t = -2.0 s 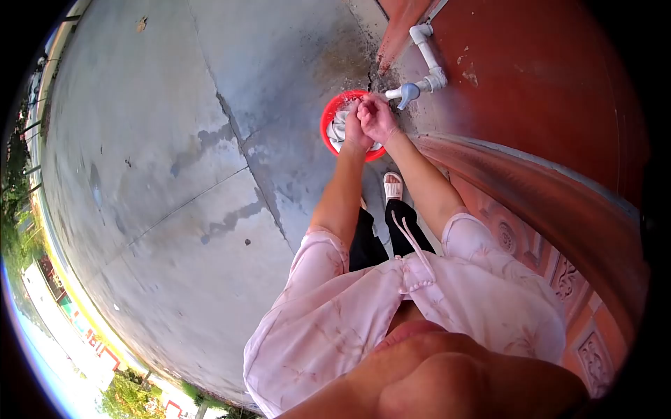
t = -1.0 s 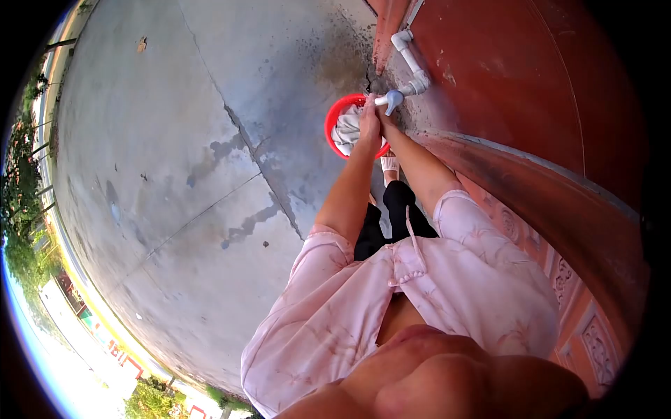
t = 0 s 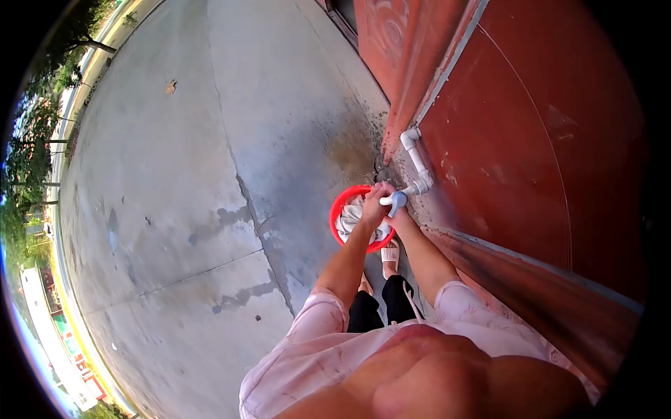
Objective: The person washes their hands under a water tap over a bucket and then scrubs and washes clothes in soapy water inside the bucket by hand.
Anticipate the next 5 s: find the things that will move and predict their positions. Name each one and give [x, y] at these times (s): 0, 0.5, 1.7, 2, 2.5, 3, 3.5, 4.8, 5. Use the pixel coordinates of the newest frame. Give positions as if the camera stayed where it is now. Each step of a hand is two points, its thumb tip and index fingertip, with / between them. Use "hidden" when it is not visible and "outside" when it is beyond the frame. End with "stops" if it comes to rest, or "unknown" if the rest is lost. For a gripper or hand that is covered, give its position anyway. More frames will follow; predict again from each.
left hand: [382, 183]/[387, 187] [384, 190]/[380, 191] [366, 182]/[380, 185] [369, 194]/[375, 191] [365, 198]/[379, 199] [342, 219]/[345, 218] [363, 220]/[367, 216] [354, 373]/[353, 372] [344, 390]/[349, 389]
right hand: [383, 179]/[376, 186] [385, 189]/[372, 194] [375, 199]/[371, 190] [377, 185]/[372, 181] [370, 210]/[366, 201] [390, 226]/[390, 216] [378, 227]/[373, 221] [417, 346]/[418, 343] [425, 361]/[422, 359]

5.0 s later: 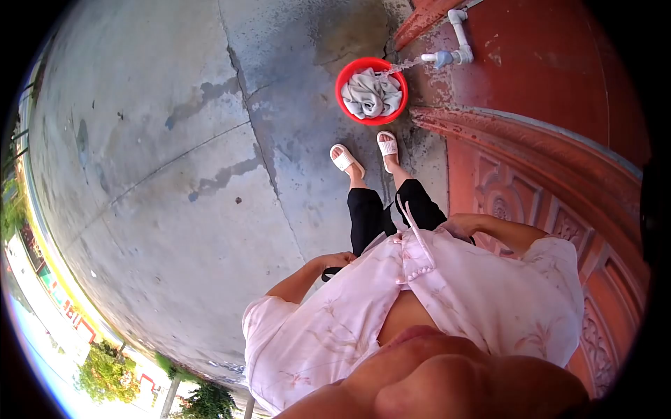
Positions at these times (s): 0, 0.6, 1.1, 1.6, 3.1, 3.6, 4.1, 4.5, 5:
left hand: [357, 267]/[359, 267] [343, 109]/[329, 103] [347, 88]/[332, 82] [345, 90]/[335, 83] [349, 93]/[344, 94] [357, 98]/[349, 95] [369, 88]/[365, 88] [358, 91]/[356, 87] [368, 87]/[365, 81]
right hand: [445, 236]/[440, 234] [374, 103]/[380, 85] [360, 89]/[365, 81] [364, 87]/[369, 82] [356, 87]/[355, 82] [375, 90]/[374, 83] [383, 74]/[384, 67] [385, 81]/[386, 78] [385, 89]/[387, 84]

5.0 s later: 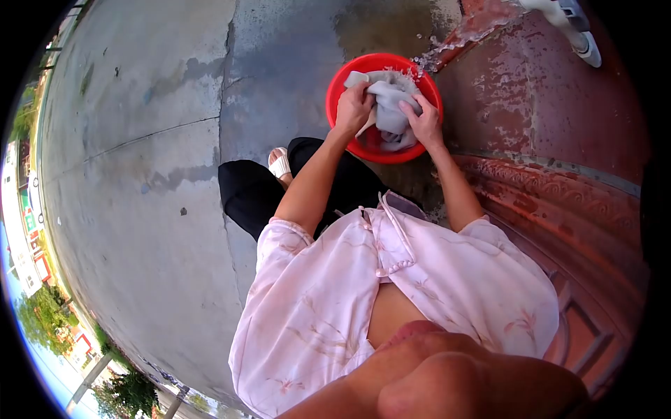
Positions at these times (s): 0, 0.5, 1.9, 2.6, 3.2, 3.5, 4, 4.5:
light grey garment: [389, 106] [387, 109] [391, 115] [393, 119] [389, 118] [401, 115] [400, 118] [403, 113]
left hand: [379, 85]/[378, 75] [357, 98]/[361, 107] [373, 93]/[374, 87] [386, 67]/[397, 77] [386, 69]/[393, 76] [379, 67]/[391, 74] [386, 72]/[396, 84] [390, 64]/[401, 78]
right hand: [410, 98]/[416, 93] [396, 88]/[402, 67] [398, 86]/[396, 81] [404, 66]/[401, 70] [396, 77]/[392, 79] [422, 66]/[412, 69] [401, 69]/[402, 80] [418, 65]/[416, 71]

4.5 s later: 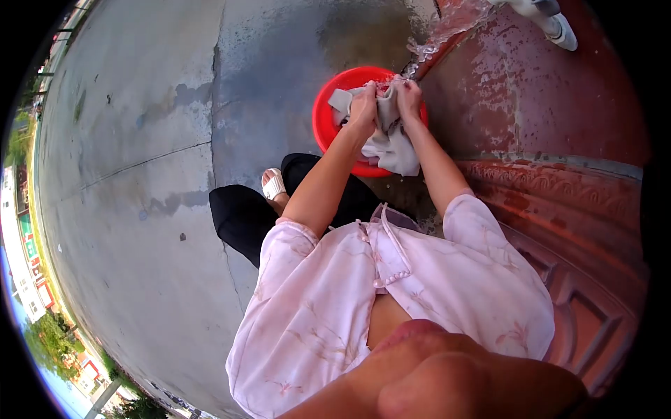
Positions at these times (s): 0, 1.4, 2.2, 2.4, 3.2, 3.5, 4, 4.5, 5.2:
light grey garment: [387, 126] [369, 136] [378, 138] [384, 134] [375, 129] [371, 127] [370, 128] stops
left hand: [368, 78]/[380, 91] [337, 107]/[348, 110] [372, 50]/[383, 68] [383, 65]/[396, 76] [351, 72]/[363, 81] [353, 91]/[362, 102] [352, 96]/[365, 101] [349, 101]/[358, 107] [347, 101]/[358, 104]
right hand: [397, 75]/[396, 82] [360, 119]/[363, 110] [382, 77]/[386, 88] [398, 67]/[398, 79] [397, 75]/[381, 77] [376, 86]/[377, 87] [370, 88]/[378, 94] [356, 96]/[366, 95] [364, 97]/[371, 102]

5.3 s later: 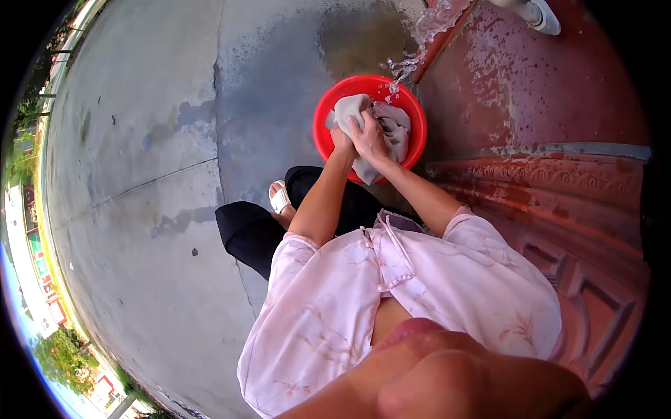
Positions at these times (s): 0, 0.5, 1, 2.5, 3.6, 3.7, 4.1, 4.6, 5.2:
light grey garment: [363, 128] [365, 133] [365, 133] [370, 133] [369, 141] [361, 146] [370, 141] stops
left hand: [343, 112]/[352, 114] [341, 109]/[353, 110] [347, 115]/[361, 118] [353, 121]/[362, 123] [347, 103]/[358, 106] [347, 103]/[358, 106] [349, 93]/[361, 99] stops
right hand: [349, 114]/[358, 112] [376, 96]/[372, 100] [363, 106]/[371, 104] [382, 103]/[373, 113] [363, 97]/[366, 93] [347, 112]/[350, 106] [371, 93]/[371, 92] [363, 94]/[365, 99] [373, 93]/[373, 102]

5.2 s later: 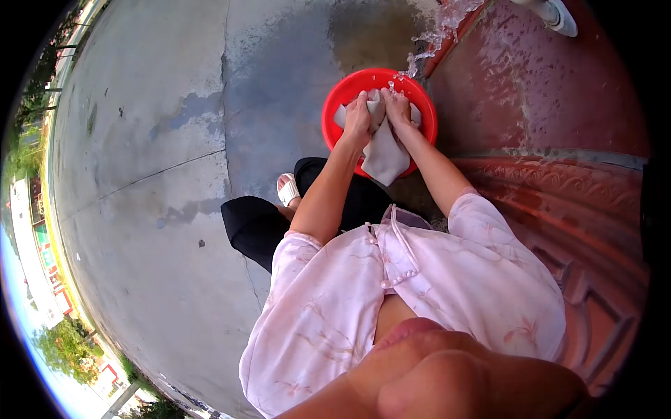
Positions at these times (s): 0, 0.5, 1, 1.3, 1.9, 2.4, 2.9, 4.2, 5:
light grey garment: [382, 138] [382, 137] [377, 145] [365, 126] [371, 128] [359, 118] [364, 118] [370, 122] [377, 120]
left hand: [363, 88]/[374, 93] [365, 91]/[375, 93] [352, 90]/[364, 94] [313, 82]/[331, 81] [348, 105]/[361, 110] [332, 97]/[339, 96] [358, 110]/[362, 107] [364, 111]/[370, 110] [370, 105]/[374, 101]
right hand: [384, 87]/[383, 96] [377, 80]/[381, 87] [365, 90]/[367, 95] [376, 103]/[367, 103] [347, 113]/[351, 113] [358, 139]/[366, 107] [370, 119]/[376, 105] [387, 103]/[393, 108] [390, 103]/[379, 109]

